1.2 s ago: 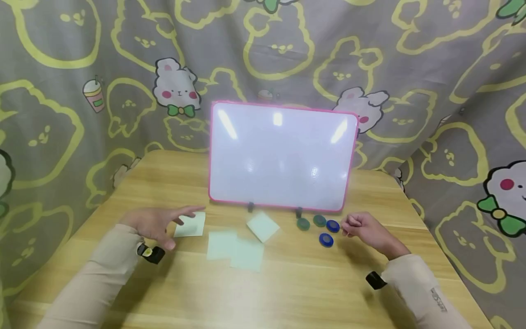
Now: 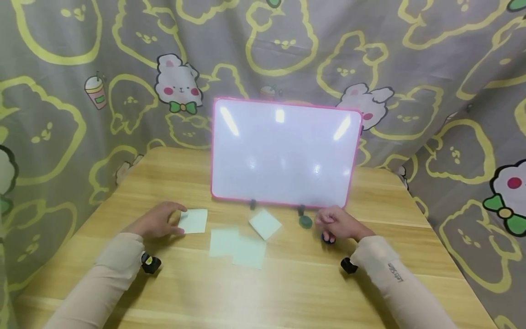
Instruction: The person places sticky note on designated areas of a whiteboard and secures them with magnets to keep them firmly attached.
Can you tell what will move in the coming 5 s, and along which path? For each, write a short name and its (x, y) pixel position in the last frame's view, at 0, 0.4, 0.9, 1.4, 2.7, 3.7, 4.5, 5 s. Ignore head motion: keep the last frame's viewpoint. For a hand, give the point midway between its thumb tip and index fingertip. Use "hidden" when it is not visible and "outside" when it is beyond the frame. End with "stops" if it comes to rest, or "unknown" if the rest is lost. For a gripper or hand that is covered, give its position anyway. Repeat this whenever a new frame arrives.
pale green sticky note: (192, 221) (193, 221) (193, 221) (193, 221) (196, 215) (200, 208) (202, 195) (203, 187)
round green magnet: (306, 222) (306, 222) (306, 222) (305, 221) (305, 221) (307, 212) (303, 201) (303, 194)
left hand: (183, 223) (183, 228) (184, 228) (185, 227) (181, 214) (188, 202) (190, 189) (190, 181)
right hand: (327, 223) (314, 220) (318, 219) (309, 213) (303, 226) (305, 217) (305, 205) (303, 196)

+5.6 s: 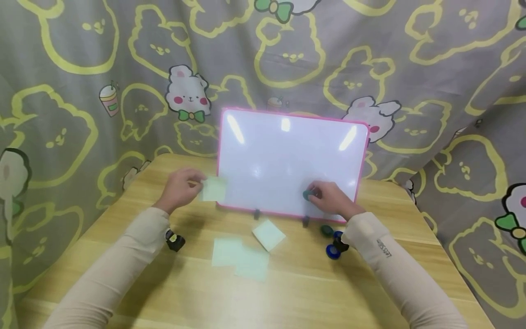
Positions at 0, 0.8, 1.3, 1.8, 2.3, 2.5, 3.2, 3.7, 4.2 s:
pale green sticky note: (215, 189) (223, 179) (229, 172) (233, 166) (239, 159) (240, 154) (245, 146) (249, 143) (249, 144)
round green magnet: (307, 194) (301, 183) (296, 176) (291, 170) (288, 166) (286, 166) (285, 168) (280, 166) (270, 157)
left hand: (202, 182) (211, 171) (217, 165) (223, 158) (228, 150) (229, 147) (233, 139) (237, 136) (238, 138)
right hand: (309, 197) (303, 184) (298, 178) (292, 171) (288, 167) (287, 167) (285, 169) (281, 167) (272, 157)

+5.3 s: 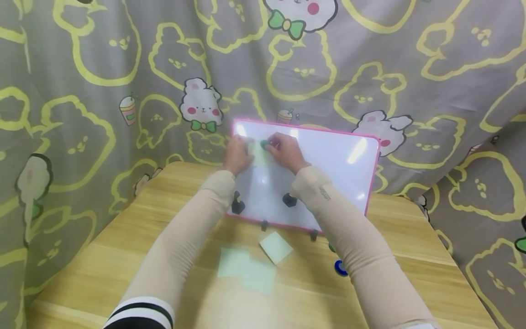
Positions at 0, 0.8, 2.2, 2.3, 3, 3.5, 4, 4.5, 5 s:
left hand: (253, 147) (254, 147) (256, 147) (254, 148) (243, 168) (238, 202) (239, 230) (239, 249) (237, 257)
right hand: (267, 144) (267, 139) (285, 149) (288, 152) (323, 177) (347, 204) (349, 234) (347, 258) (343, 266)

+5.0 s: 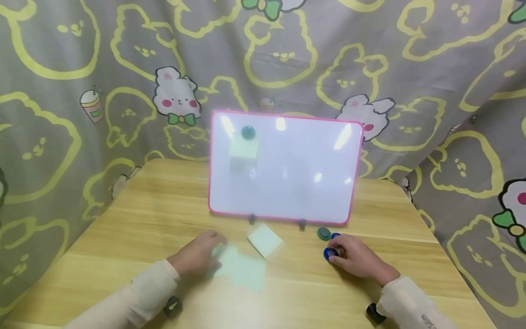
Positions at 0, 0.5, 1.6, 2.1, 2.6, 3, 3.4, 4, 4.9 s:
pale green sticky note: (225, 260) (224, 260) (221, 247) (224, 240) (228, 230) (230, 225) (232, 219) (237, 216) (248, 204)
round blue magnet: (330, 254) (331, 255) (331, 251) (332, 249) (333, 244) (334, 239) (335, 234) (334, 228) (333, 217)
left hand: (222, 256) (222, 257) (216, 244) (220, 236) (221, 225) (221, 224) (223, 219) (229, 211) (239, 200)
right hand: (331, 256) (330, 261) (331, 256) (332, 253) (332, 250) (334, 245) (334, 239) (334, 232) (333, 222)

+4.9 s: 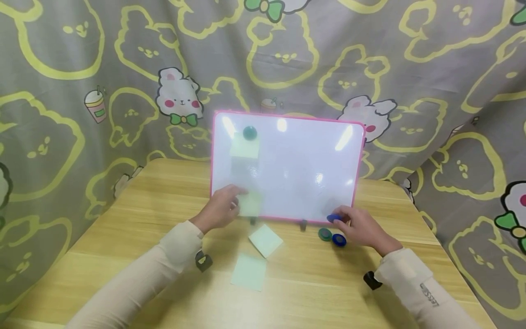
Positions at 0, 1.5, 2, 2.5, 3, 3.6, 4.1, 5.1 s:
pale green sticky note: (249, 204) (264, 191) (272, 183) (279, 179) (285, 174) (292, 168) (295, 162) (298, 154)
round blue magnet: (334, 218) (329, 201) (326, 193) (323, 186) (321, 179) (316, 168) (314, 157) (310, 143)
left hand: (241, 200) (256, 186) (263, 179) (269, 175) (276, 170) (284, 163) (288, 159) (293, 149)
right hand: (334, 223) (330, 206) (327, 197) (324, 190) (321, 181) (316, 170) (316, 159) (311, 143)

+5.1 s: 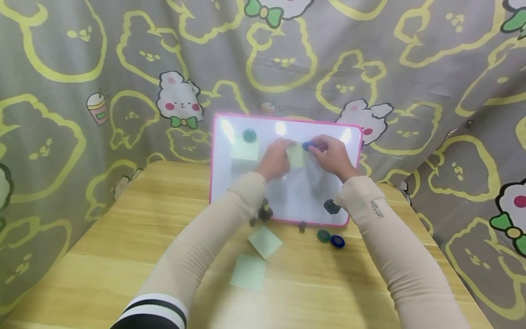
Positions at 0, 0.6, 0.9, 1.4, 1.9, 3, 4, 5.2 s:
round blue magnet: (308, 145) (304, 144) (302, 141) (297, 141) stops
left hand: (292, 151) (288, 151) (289, 150) (287, 152) (287, 151) (287, 151) (285, 157) (261, 203)
right hand: (310, 146) (308, 143) (305, 140) (300, 139) (301, 137) (303, 138) (316, 159) (323, 213)

